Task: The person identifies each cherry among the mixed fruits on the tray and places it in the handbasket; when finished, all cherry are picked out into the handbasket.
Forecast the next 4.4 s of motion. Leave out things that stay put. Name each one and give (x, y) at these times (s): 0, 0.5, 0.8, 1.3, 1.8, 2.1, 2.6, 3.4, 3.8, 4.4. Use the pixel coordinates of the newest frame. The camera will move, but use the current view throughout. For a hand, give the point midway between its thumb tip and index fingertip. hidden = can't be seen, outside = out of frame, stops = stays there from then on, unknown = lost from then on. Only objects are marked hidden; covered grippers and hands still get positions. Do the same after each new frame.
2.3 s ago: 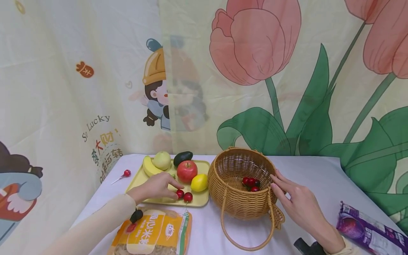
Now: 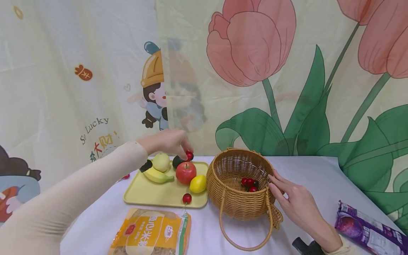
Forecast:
red cherry: (189, 155) (225, 152) (240, 160) (251, 169) (252, 177) (252, 177) (253, 184) hidden hidden hidden
left hand: (188, 158) (225, 154) (240, 162) (251, 171) (252, 179) (253, 178) (254, 176) (253, 177) (254, 171) (222, 158)

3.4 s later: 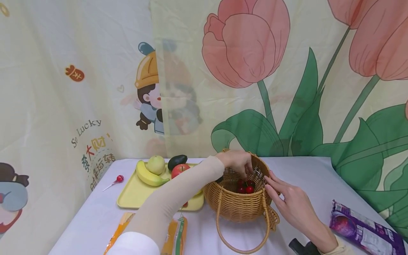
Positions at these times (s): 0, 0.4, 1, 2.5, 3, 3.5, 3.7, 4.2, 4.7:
red cherry: (185, 204) (185, 204) (185, 204) (183, 204) (184, 204) (184, 205) (184, 204) (184, 203) (187, 177)
left hand: (249, 178) (250, 172) (218, 160) (184, 205) (185, 206) (185, 206) (185, 206) (185, 205) (187, 180)

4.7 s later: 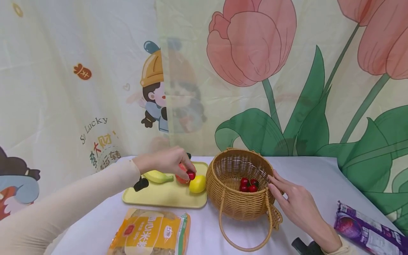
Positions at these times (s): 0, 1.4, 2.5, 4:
red cherry: (191, 175) (251, 171) (252, 177) hidden
left hand: (191, 178) (253, 172) (254, 178) (255, 177)

